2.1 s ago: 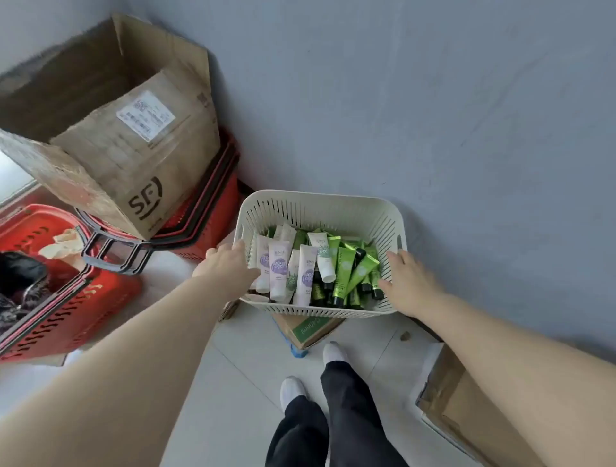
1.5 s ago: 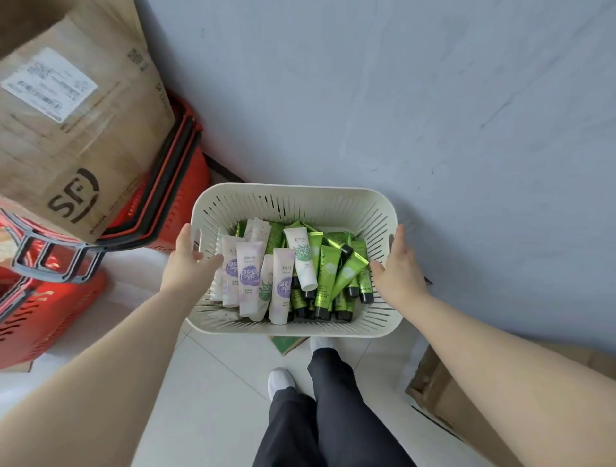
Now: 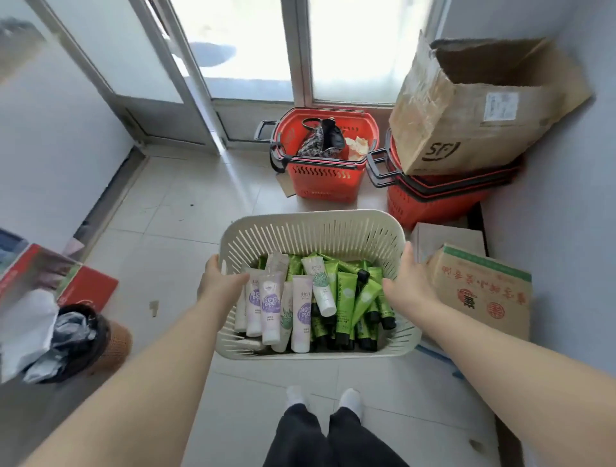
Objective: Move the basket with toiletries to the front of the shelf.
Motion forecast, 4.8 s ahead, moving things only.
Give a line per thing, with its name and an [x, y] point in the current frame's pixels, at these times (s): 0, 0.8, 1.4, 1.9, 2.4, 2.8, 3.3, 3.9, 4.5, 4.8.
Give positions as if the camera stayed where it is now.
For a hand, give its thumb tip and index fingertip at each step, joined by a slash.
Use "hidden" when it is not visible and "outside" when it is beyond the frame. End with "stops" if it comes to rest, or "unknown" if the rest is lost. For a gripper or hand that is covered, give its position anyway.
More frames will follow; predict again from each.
cream plastic basket: [316, 284] outside outside outside outside outside outside outside outside outside
left hand: [245, 274]/[227, 256] outside outside outside outside outside outside outside outside outside
right hand: [388, 280]/[409, 240] [27, 439]/outside outside outside outside outside outside outside outside outside

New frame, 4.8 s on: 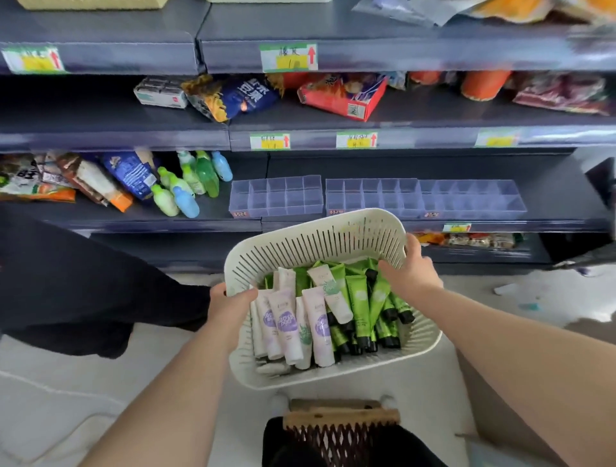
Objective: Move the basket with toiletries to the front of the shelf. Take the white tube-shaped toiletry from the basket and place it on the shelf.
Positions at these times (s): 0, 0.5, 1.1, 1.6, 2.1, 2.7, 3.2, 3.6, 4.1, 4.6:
cream plastic basket: [327, 300] [358, 290] [369, 293] [362, 289] [359, 279] [366, 276] stops
left hand: [257, 290]/[237, 284] [307, 251]/[289, 242] [332, 261]/[319, 251] [332, 265]/[318, 257] [328, 266]/[315, 258] [343, 264]/[348, 264] [349, 257]/[352, 258] [348, 263]/[354, 262] [332, 252]/[336, 252] [332, 270]/[336, 267]
right hand: [384, 262]/[406, 233] [430, 260]/[452, 244] [424, 271]/[446, 258] [406, 273]/[424, 258] [403, 269]/[421, 257] [389, 282]/[386, 266] [389, 273]/[384, 258] [389, 281]/[386, 268] [368, 268]/[361, 261] [359, 280]/[359, 264]

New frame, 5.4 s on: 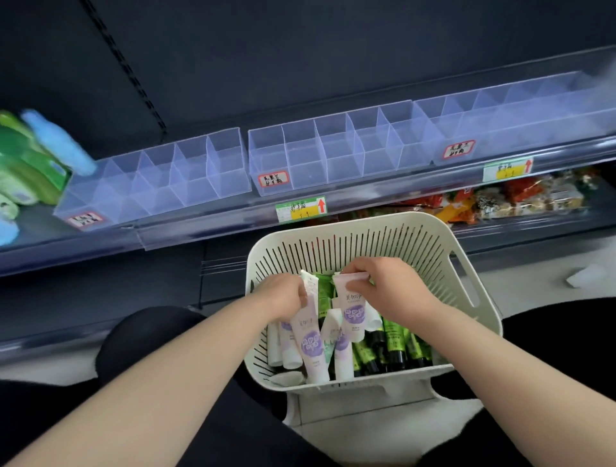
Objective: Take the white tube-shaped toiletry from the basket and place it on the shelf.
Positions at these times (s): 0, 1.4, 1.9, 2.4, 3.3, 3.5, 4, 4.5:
white tube with purple label: [310, 341] [157, 115] [170, 123] [214, 137] stops
white tube with purple label: [352, 306] [209, 109] [218, 127] [264, 118] stops
clear compartment organizer tray: [156, 179] [156, 179] [156, 179] [161, 177] [192, 178] stops
left hand: [306, 295]/[304, 297] [143, 95]/[152, 101] [160, 102]/[158, 89] [146, 166]/[138, 159] [194, 180]/[190, 179] [202, 177]/[194, 171] [263, 195]/[262, 182] [293, 273]/[303, 269]
right hand: [350, 281]/[343, 275] [215, 83]/[210, 76] [218, 106]/[215, 71] [226, 175]/[225, 168] [262, 179]/[265, 175] [271, 183]/[271, 172] [321, 227]/[310, 216] [359, 294]/[341, 288]

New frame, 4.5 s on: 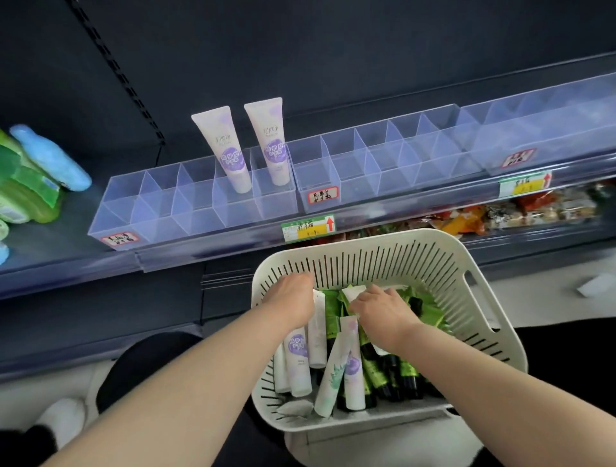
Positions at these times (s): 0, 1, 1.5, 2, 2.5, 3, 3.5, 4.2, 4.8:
white tube with purple label: [297, 356] [303, 358] [282, 280] [104, 157] [117, 151] [151, 163] [156, 162] [145, 156] [145, 156]
white tube with purple label: [352, 364] [355, 327] [328, 274] [195, 164] [177, 151] [192, 158] [190, 157] [181, 145] [181, 145]
left hand: [300, 294]/[310, 289] [307, 319]/[299, 309] [279, 236]/[280, 245] [28, 124]/[47, 128] [60, 117]/[79, 121] [109, 127]/[126, 129] [111, 128]/[124, 99] [200, 148]/[213, 137] [320, 273]/[331, 273]
right hand: [370, 316]/[350, 307] [359, 286]/[354, 289] [335, 234]/[329, 232] [205, 118]/[193, 115] [180, 121]/[158, 109] [192, 121]/[170, 112] [186, 116]/[164, 89] [283, 188]/[263, 168] [370, 295]/[351, 286]

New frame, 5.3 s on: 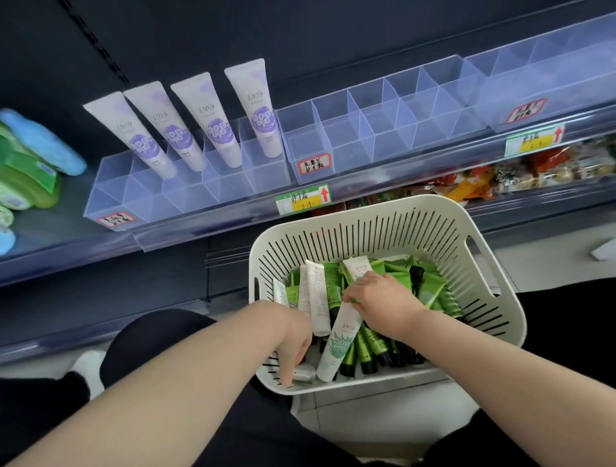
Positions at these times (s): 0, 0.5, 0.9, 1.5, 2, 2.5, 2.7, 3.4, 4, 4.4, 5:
white tube with green label: [302, 373] [312, 334] [301, 278] [231, 183] [193, 134] [226, 149] [225, 149] [211, 152] stops
white tube with green label: [340, 340] [342, 336] [348, 286] [294, 181] [237, 114] [254, 141] [254, 140] [257, 127] stops
white tube with green label: [359, 270] [359, 270] [359, 270] [359, 270] [359, 270] [359, 270] [359, 270] [359, 270] [359, 270] [370, 291] [370, 286]
left hand: [289, 384]/[293, 361] [300, 295]/[295, 299] [291, 248]/[291, 258] [177, 140]/[191, 154] [139, 93]/[154, 95] [185, 113]/[194, 101] [184, 111]/[195, 93] [283, 178]/[305, 173] [304, 275]/[305, 266] [335, 273]/[322, 266] [340, 269]/[326, 259]
right hand: [355, 299]/[341, 294] [344, 297]/[344, 299] [348, 249]/[345, 252] [306, 124]/[302, 129] [243, 64]/[241, 72] [248, 95]/[249, 94] [245, 98]/[246, 85] [347, 202]/[337, 192] [358, 274]/[359, 259] [364, 282]/[362, 250] [361, 287]/[361, 257]

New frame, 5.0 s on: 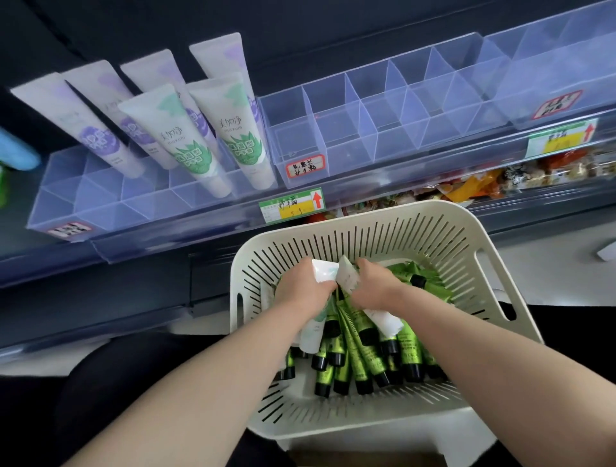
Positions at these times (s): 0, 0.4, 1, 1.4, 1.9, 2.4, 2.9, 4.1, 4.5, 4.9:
white tube with green label: [317, 306] [290, 276] outside outside [77, 174] [81, 179] [73, 169] stops
white tube with green label: [366, 297] [359, 276] [87, 227] [75, 157] [119, 164] [115, 165] [121, 157] stops
white tube with purple label: [290, 318] [290, 318] [290, 318] [290, 318] [290, 318] [290, 318] [290, 318] [328, 298] [337, 285] [341, 286]
white toiletry tube: [267, 297] [267, 297] [267, 297] [267, 297] [267, 297] [267, 297] [267, 297] [267, 297] [267, 297] [284, 365]
left hand: [333, 280]/[318, 267] [296, 248]/[287, 250] outside outside [24, 135]/[33, 133] outside/[11, 88] [196, 207]/[220, 201] [338, 298]/[338, 276] [270, 306]/[273, 302] [275, 338]/[273, 310]
right hand: [356, 298]/[357, 263] [346, 257]/[356, 252] [35, 157]/[41, 146] [34, 87]/[30, 82] [109, 119]/[80, 98] [110, 130]/[60, 88] [294, 227]/[270, 209] [346, 276]/[344, 259] [349, 260]/[357, 262] [350, 263]/[351, 260]

